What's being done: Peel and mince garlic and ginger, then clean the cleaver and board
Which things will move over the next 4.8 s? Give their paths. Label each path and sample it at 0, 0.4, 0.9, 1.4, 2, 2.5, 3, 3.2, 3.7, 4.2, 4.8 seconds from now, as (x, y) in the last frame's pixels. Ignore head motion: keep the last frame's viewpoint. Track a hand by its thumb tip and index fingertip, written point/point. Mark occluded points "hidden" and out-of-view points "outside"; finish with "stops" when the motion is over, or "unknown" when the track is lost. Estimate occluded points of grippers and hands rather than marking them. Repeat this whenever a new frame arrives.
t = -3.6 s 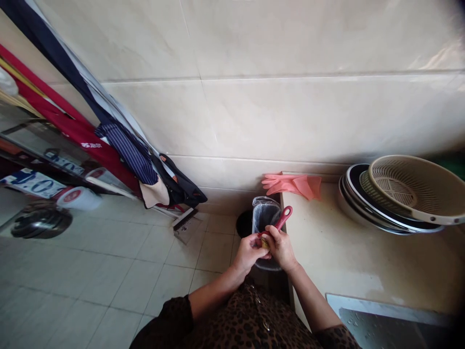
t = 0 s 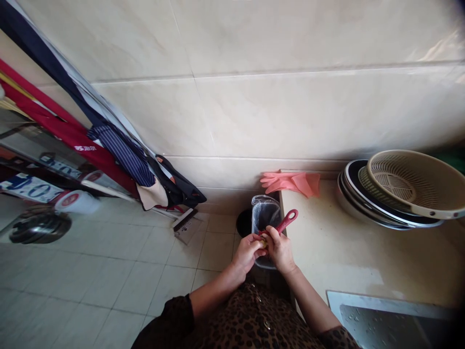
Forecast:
red vegetable peeler: (281, 226) (287, 224) (286, 226) (288, 227) (291, 226) (308, 235) (329, 271) (347, 282) (361, 265) stops
yellow ginger piece: (263, 246) (262, 241) (264, 245) (264, 240) (257, 233) (262, 229) (275, 246) (275, 246) (289, 239) (330, 251) outside
left hand: (266, 243)/(262, 241) (261, 237)/(261, 238) (266, 245)/(265, 242) (264, 240)/(264, 239) (271, 238)/(261, 235) (273, 238)/(267, 227) (277, 255)/(272, 233) (278, 255)/(271, 243) (289, 245)/(285, 235) (333, 255)/(331, 248) outside
right hand: (266, 233)/(263, 230) (271, 229)/(270, 228) (269, 231)/(267, 228) (273, 229)/(273, 229) (280, 225)/(276, 227) (292, 237)/(291, 243) (316, 273)/(326, 256) (331, 274)/(328, 273) (347, 260)/(344, 263) (346, 259)/(342, 254) outside

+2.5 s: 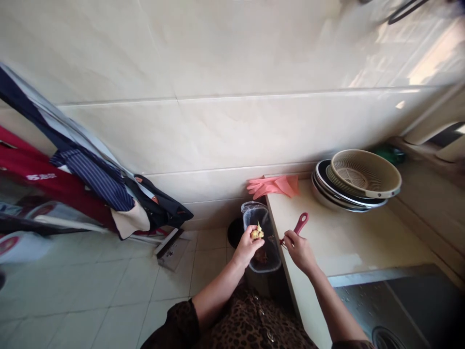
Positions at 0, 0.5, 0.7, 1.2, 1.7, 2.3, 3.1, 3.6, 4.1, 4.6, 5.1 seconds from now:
red vegetable peeler: (296, 231) (318, 260) (334, 267) (342, 250) stops
yellow ginger piece: (256, 234) (271, 247) (271, 247) (282, 238) (316, 241) (413, 340) outside outside outside outside outside
left hand: (267, 240)/(260, 231) (273, 255)/(266, 235) (274, 254)/(266, 245) (283, 242)/(278, 235) (319, 243)/(316, 238) (403, 330)/outside (430, 348)/outside outside outside outside outside
right hand: (283, 235)/(283, 241) (308, 264)/(314, 247) (320, 263)/(318, 263) (331, 247)/(329, 251) (329, 244)/(326, 242) (424, 346)/(396, 334) outside outside outside outside outside

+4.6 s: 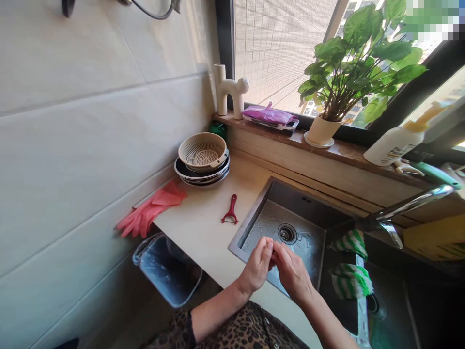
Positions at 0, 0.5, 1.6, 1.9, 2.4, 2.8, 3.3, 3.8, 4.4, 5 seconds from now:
red vegetable peeler: (231, 210) (231, 210) (231, 210) (231, 210) (231, 208) (202, 233) (155, 248) (165, 247) (151, 264) (158, 244)
yellow ginger piece: (272, 251) (272, 248) (201, 250) (166, 256) (136, 289) (135, 297) (136, 286) (136, 282) (138, 294) (127, 292)
left hand: (273, 242)/(276, 252) (274, 241)/(276, 250) (205, 252)/(205, 246) (170, 257)/(175, 248) (137, 288)/(139, 285) (131, 298)/(140, 289) (137, 285)/(148, 274) (134, 284)/(141, 273) (142, 296)/(150, 288) (127, 293)/(132, 282)
right hand: (273, 255)/(266, 249) (277, 243)/(271, 244) (212, 238)/(212, 245) (206, 241)/(208, 243) (226, 216)/(229, 212) (199, 228)/(201, 222) (153, 245)/(155, 238) (155, 259)/(153, 245) (139, 268)/(142, 277) (154, 252)/(152, 239)

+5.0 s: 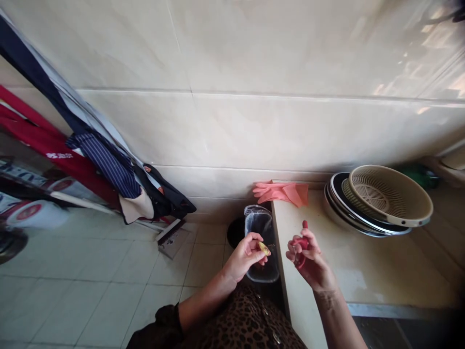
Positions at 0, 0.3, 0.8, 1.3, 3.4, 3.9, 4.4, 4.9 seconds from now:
red vegetable peeler: (303, 242) (288, 244) (287, 234) (284, 234) (282, 235) (283, 232) (280, 233) (286, 236)
right hand: (302, 249)/(301, 234) (280, 247)/(277, 246) (268, 246)/(268, 246) (265, 246)/(265, 247) (265, 246)/(264, 245) (268, 240)/(269, 240) (265, 242)/(266, 242) (269, 238)/(270, 241)

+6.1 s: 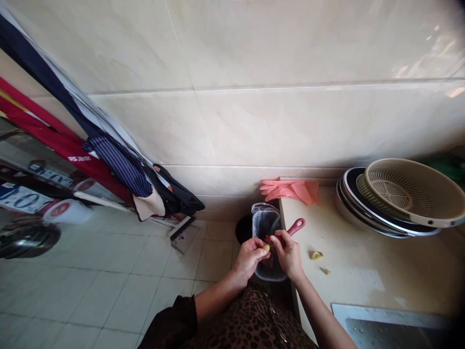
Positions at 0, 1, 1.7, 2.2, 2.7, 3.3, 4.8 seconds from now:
red vegetable peeler: (289, 233) hidden (288, 237) (285, 232) (324, 264) (378, 294) (291, 238)
yellow ginger piece: (266, 248) hidden (264, 251) (266, 249) (296, 232) (313, 237) (313, 237)
yellow ginger piece: (315, 255) (315, 255) (315, 255) (315, 255) (315, 255) (319, 255) (267, 259)
right hand: (274, 236)/(275, 238) (226, 234)/(225, 219) (269, 240)/(271, 242) (271, 240)/(272, 243) (300, 266)/(299, 269) (347, 281)/(344, 283) (273, 244)/(275, 246)

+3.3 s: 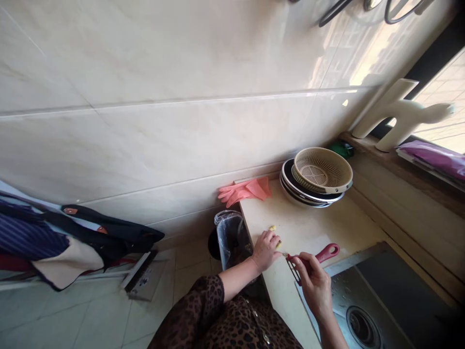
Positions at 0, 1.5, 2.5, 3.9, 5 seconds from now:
red vegetable peeler: (315, 260) (249, 239) (256, 237) (249, 239) (249, 238)
yellow ginger piece: (278, 243) (230, 269) (234, 263) stops
left hand: (281, 251)/(282, 243) (228, 271)/(229, 264) (231, 263)/(233, 260) (237, 265)/(236, 257) (235, 263)/(233, 262)
right hand: (294, 260)/(295, 261) (234, 252)/(237, 252) (239, 246)/(243, 247) (233, 251)/(236, 252) (234, 250)/(236, 251)

